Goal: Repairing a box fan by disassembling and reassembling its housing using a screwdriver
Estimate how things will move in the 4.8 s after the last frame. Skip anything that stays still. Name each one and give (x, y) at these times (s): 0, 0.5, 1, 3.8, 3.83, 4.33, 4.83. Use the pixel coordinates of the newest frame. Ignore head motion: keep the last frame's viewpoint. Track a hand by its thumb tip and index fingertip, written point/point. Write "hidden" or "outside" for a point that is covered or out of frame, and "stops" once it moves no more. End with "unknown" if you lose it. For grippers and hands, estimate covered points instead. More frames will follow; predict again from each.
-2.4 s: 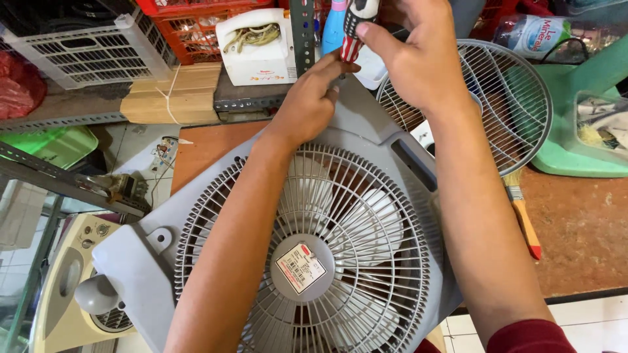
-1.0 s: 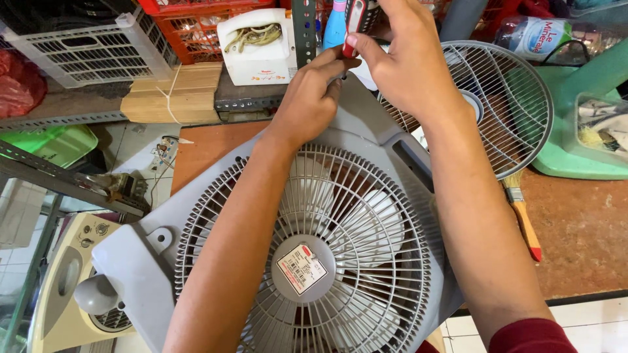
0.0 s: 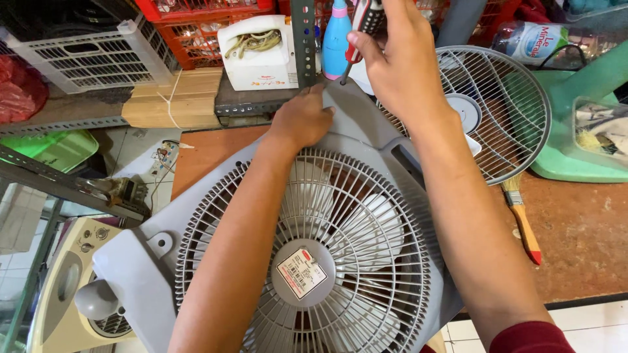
screwdriver with stars-and-stripes handle: (361, 27) (357, 28) (346, 41) (346, 35) (346, 35) (347, 34) (355, 32)
left hand: (332, 107)/(325, 93) (330, 109)/(327, 97) (329, 109)/(323, 85) (325, 112)/(321, 104) stops
right hand: (354, 38)/(364, 5) (353, 40)/(356, 1) (347, 58)/(330, 14) outside/(352, 16) unknown

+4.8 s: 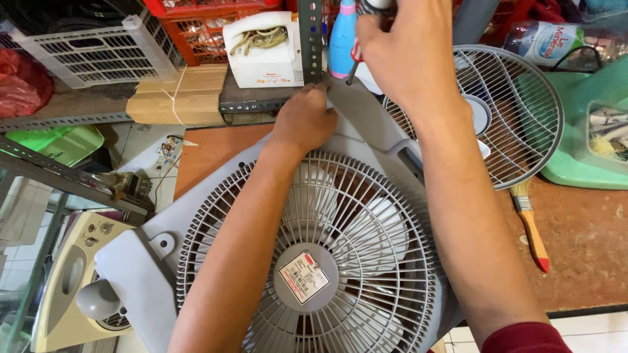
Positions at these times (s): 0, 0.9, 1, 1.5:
right hand: (372, 25)/(371, 22) (367, 0)/outside outside (355, 10)/outside

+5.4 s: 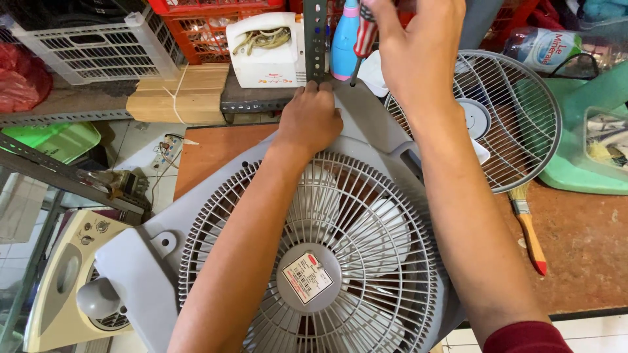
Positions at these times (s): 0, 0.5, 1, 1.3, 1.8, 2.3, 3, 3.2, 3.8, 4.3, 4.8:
screwdriver with stars-and-stripes handle: (366, 31) (377, 31) (396, 26) (402, 27) (400, 31) (392, 30) (389, 31) (370, 30) (356, 33) (377, 33) (373, 33)
left hand: (332, 112)/(327, 96) (334, 112)/(328, 94) (336, 112)/(328, 96) (337, 111)/(328, 99) (337, 111)/(327, 100) (337, 111)/(328, 108) (340, 114)/(328, 106) (338, 115)/(330, 100) (341, 82)/(341, 56) (394, 39)/outside (388, 43)/(363, 9)
right hand: outside (371, 4)/(387, 4) (372, 35)/(377, 45) (377, 30)/(378, 41) (373, 33)/(377, 52) (366, 38)/(380, 61) (364, 39)/(377, 62) (347, 41)/(363, 53) (341, 46)/(350, 24) (363, 66)/(360, 58) (364, 66)/(367, 60)

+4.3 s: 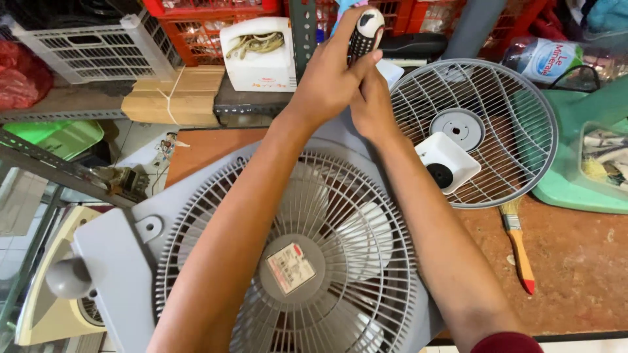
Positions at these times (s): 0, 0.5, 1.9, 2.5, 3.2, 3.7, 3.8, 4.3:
screwdriver with stars-and-stripes handle: (362, 41) (358, 41) (342, 47) (342, 42) (331, 51) (355, 42) stops
left hand: (378, 48)/(372, 6) (372, 52)/(347, 17) (367, 54)/(321, 26) (363, 49)/(316, 30) (359, 45)/(311, 28) (364, 53)/(338, 32) (362, 53)/(343, 29) (366, 56)/(337, 31)
right hand: (348, 74)/(348, 65) (350, 74)/(353, 68) (340, 79)/(348, 72) (342, 81)/(344, 71) (347, 87)/(350, 78) (356, 79)/(350, 73) (357, 78)/(350, 76) (370, 85)/(357, 70)

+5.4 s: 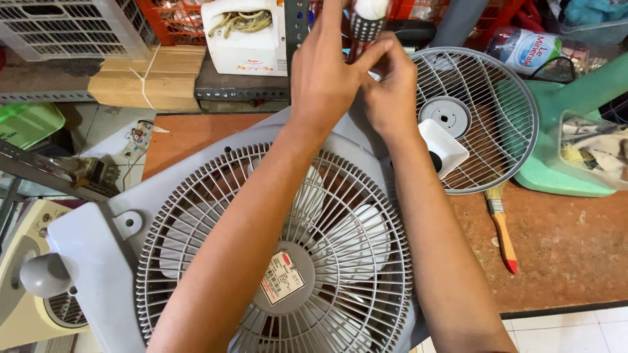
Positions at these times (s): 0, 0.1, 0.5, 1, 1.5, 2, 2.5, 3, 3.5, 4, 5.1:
screwdriver with stars-and-stripes handle: (364, 33) (357, 31) (359, 30) (339, 30) (341, 21) (350, 22) (362, 24) (390, 29) (384, 30) (372, 14) (391, 35)
left hand: (385, 42)/outside (377, 37)/outside (380, 36)/outside (367, 23)/outside (351, 24)/(332, 1) (373, 33)/outside (378, 38)/outside (334, 88)/(324, 98) (336, 98)/(328, 102) stops
right hand: (357, 68)/(363, 55) (358, 64)/(358, 63) (350, 65)/(356, 54) (342, 72)/(350, 49) (349, 60)/(349, 48) (373, 55)/(366, 43) (356, 56)/(360, 38) (367, 54)/(387, 15) (355, 36)/(380, 26) (355, 39)/outside (403, 12)/outside

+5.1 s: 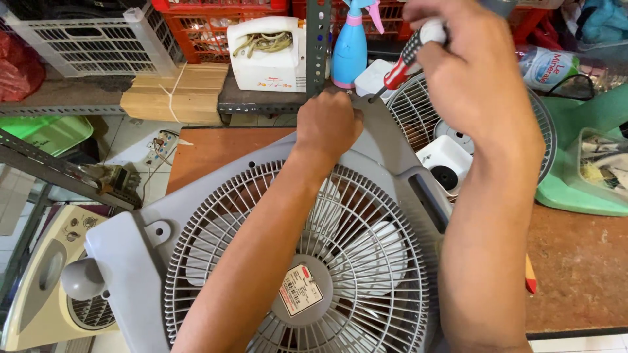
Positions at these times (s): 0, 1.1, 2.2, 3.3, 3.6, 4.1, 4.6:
screwdriver with stars-and-stripes handle: (406, 63) (396, 60) (419, 47) (408, 51) (395, 50) (392, 50) (397, 48)
right hand: (418, 42)/(399, 18) (395, 40)/(406, 12) (407, 35)/(442, 6) (395, 49)/(418, 7) (384, 53)/outside (393, 38)/outside (387, 26)/outside

